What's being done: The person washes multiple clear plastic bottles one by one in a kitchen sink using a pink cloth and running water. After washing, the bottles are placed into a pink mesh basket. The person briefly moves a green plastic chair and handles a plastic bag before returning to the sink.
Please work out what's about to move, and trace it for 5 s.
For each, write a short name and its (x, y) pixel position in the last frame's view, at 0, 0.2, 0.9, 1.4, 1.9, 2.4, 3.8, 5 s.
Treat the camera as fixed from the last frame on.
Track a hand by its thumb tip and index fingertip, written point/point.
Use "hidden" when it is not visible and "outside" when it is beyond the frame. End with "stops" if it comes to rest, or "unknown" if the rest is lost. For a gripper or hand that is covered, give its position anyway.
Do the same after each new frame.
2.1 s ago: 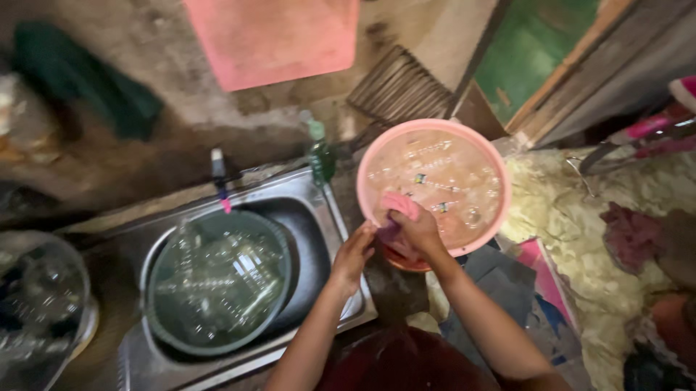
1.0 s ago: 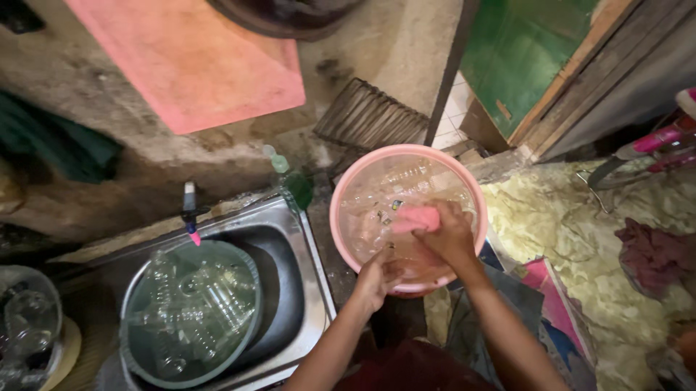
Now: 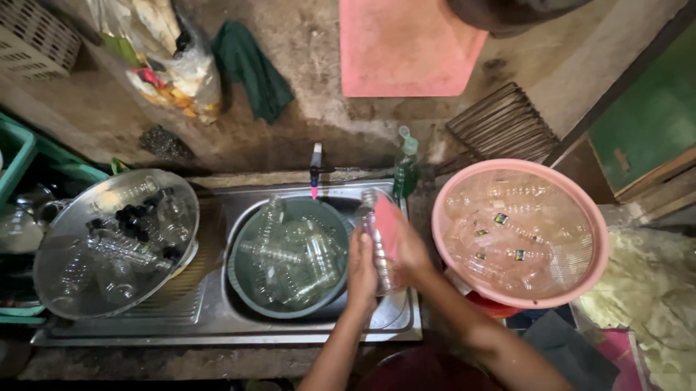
pink cloth: (387, 226) (354, 231) (368, 210) (377, 209) (360, 224) (348, 227) (326, 241) (349, 234)
clear plastic bottle: (378, 245) (350, 233) (364, 249) (370, 259) (353, 240) (362, 257) (321, 248) (361, 273)
left hand: (363, 239)/(362, 226) (351, 239)/(341, 223) (375, 261)/(354, 227) (365, 266)/(375, 238) (345, 229)/(330, 221) (342, 241)/(369, 246) (304, 217)/(341, 217) (358, 261)/(353, 243)
right hand: (397, 218)/(387, 206) (357, 253)/(363, 222) (368, 187)/(367, 184) (376, 186)/(369, 185) (365, 217)/(361, 199) (335, 207)/(347, 183) (323, 274)/(316, 242) (338, 207)/(332, 191)

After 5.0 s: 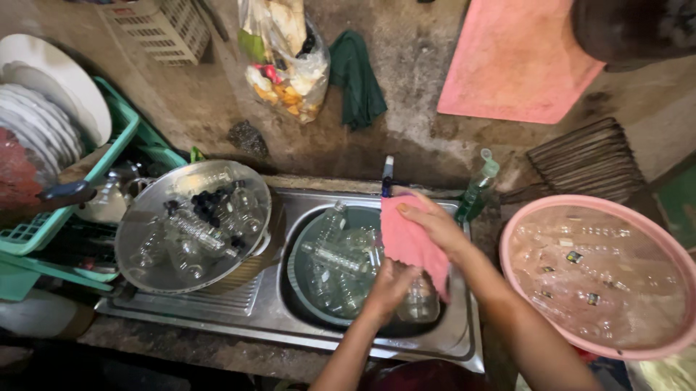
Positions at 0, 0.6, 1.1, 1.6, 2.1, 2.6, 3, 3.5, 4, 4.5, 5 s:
pink cloth: (411, 239) (416, 246) (407, 227) (383, 263) (382, 278) (411, 299) (390, 328) (390, 313) (466, 289) (601, 302) (590, 306)
clear plastic bottle: (414, 280) (403, 293) (390, 250) (374, 280) (342, 263) (352, 278) (351, 274) stops
left hand: (415, 268)/(409, 250) (407, 289)/(408, 254) (381, 239)/(382, 220) (359, 242)/(382, 247) (324, 246)/(346, 249) (341, 268)/(354, 272) (338, 271)/(328, 271) (341, 263)/(335, 260) (449, 279)/(451, 268) (508, 293)/(506, 282) (513, 276)/(507, 269)
right hand: (404, 211)/(398, 196) (422, 201)/(416, 202) (419, 210)/(411, 192) (384, 253)/(381, 240) (385, 283)/(379, 276) (388, 284)/(398, 262) (364, 319)/(363, 284) (372, 298)/(373, 280) (468, 271)/(464, 262) (562, 281)/(580, 277) (548, 318)/(560, 273)

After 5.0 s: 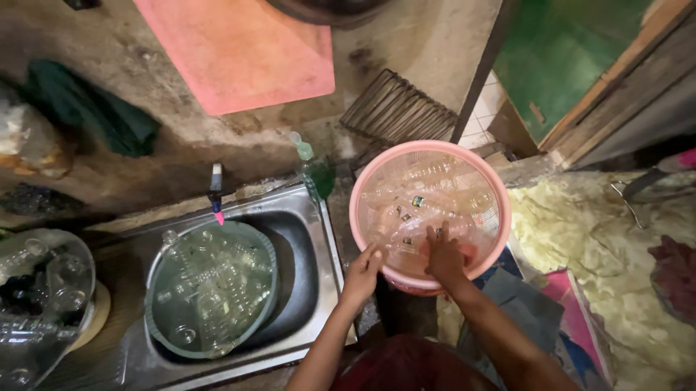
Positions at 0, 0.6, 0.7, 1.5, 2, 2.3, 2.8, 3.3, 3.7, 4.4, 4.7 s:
pink cloth: (455, 252) (455, 222) (452, 219) (431, 214) (450, 237) (418, 254) (362, 242) (298, 237) (245, 266) (246, 240) (234, 264)
clear plastic bottle: hidden hidden hidden hidden hidden (395, 246) (326, 239) (302, 272) (274, 294) (237, 308) (220, 276)
left hand: (378, 254)/(376, 244) (380, 251)/(386, 250) (381, 247)/(388, 250) (369, 237)/(385, 244) (353, 242)/(366, 241) (357, 244)/(369, 247) (319, 234)/(312, 225) (282, 262)/(274, 247) (247, 273)/(247, 262) (257, 315)/(223, 264) (222, 265)/(210, 244)
right hand: (425, 273)/(428, 228) (456, 222)/(456, 212) (457, 222)/(456, 209) (428, 219)/(436, 200) (417, 249)/(418, 231) (398, 237)/(394, 222) (359, 223)/(353, 197) (296, 222)/(291, 213) (246, 257)/(239, 231) (248, 217)/(237, 219) (236, 263)/(236, 239)

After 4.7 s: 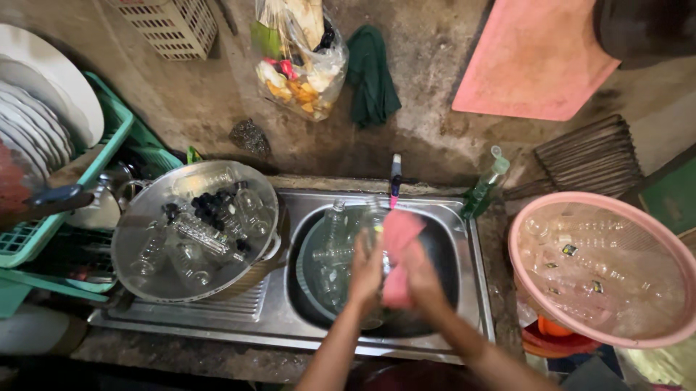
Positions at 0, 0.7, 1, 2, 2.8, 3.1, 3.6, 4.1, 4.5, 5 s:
pink cloth: (399, 250) (418, 232) (412, 233) (371, 273) (359, 298) (356, 296) (374, 311) (362, 305) (356, 309) (351, 283)
clear plastic bottle: (376, 258) (411, 282) (405, 286) (371, 292) (364, 276) (360, 278) (349, 271) (297, 268) (247, 260) (226, 246)
left hand: (386, 248)/(370, 229) (400, 260)/(411, 259) (419, 292)/(398, 240) (373, 267)/(381, 259) (345, 245)/(375, 252) (332, 253)/(372, 268) (364, 267)/(331, 267) (308, 269)/(291, 267) (250, 263)/(241, 274) (298, 265)/(287, 258)
right hand: (405, 248)/(403, 229) (414, 208)/(403, 207) (413, 206)/(401, 207) (363, 272)/(364, 232) (365, 293)/(366, 265) (373, 291)/(360, 267) (373, 295)/(372, 267) (361, 282)/(352, 271) (352, 280)/(349, 273) (354, 261)/(348, 258)

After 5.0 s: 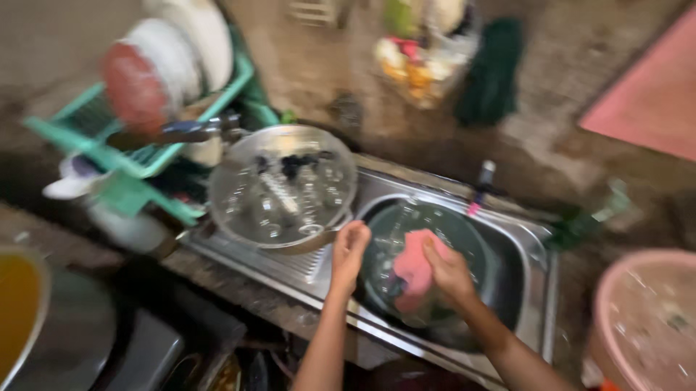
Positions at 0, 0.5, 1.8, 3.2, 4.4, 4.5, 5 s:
pink cloth: (415, 266) (466, 279) hidden (504, 235) (517, 220) stops
clear plastic bottle: hidden hidden (598, 288) (491, 271) (499, 273) stops
left hand: (367, 235)/(357, 225) (457, 258)/(461, 250) (562, 271)/(579, 280) (491, 249)/(495, 238) (492, 244)/(513, 243) (482, 230)/(525, 262) (510, 288)/(511, 242)
right hand: (424, 246)/(417, 241) (513, 251)/(503, 244) (579, 275)/(604, 240) (512, 220)/(508, 206) (530, 200)/(515, 192) (539, 198)/(520, 191) (534, 204)/(530, 198)

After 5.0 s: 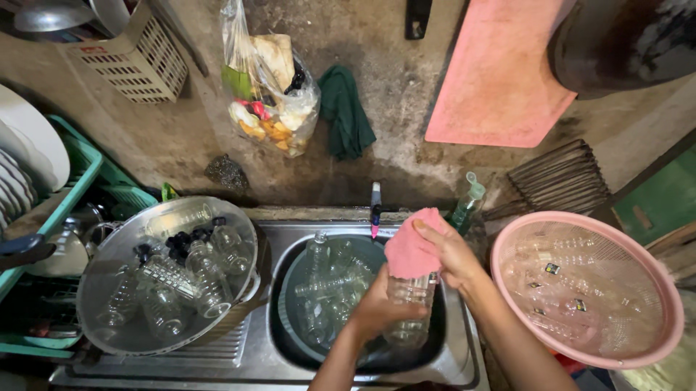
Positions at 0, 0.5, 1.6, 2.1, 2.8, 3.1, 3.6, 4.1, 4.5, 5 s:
pink cloth: (414, 245) (418, 249) (378, 258) (375, 283) (372, 265) (399, 237) (408, 231) (365, 284) (377, 242) (357, 287)
clear plastic bottle: (410, 298) (405, 308) (381, 295) (365, 266) (371, 273) (395, 294) (389, 293) (357, 262) (376, 292) (352, 279)
left hand: (424, 311)/(413, 264) (415, 292)/(410, 264) (374, 260)/(385, 251) (343, 251)/(352, 238) (366, 263)/(354, 238) (365, 264)/(411, 276) (399, 288)/(385, 261) (343, 253)/(346, 243) (356, 264)/(387, 275) (330, 257)/(360, 253)
right hand: (419, 225)/(415, 219) (414, 231)/(410, 229) (366, 276)/(362, 254) (373, 304)/(368, 279) (363, 293)/(360, 263) (389, 230)/(384, 207) (397, 231)/(398, 221) (362, 311)/(355, 290) (383, 234)/(380, 218) (336, 314)/(333, 285)

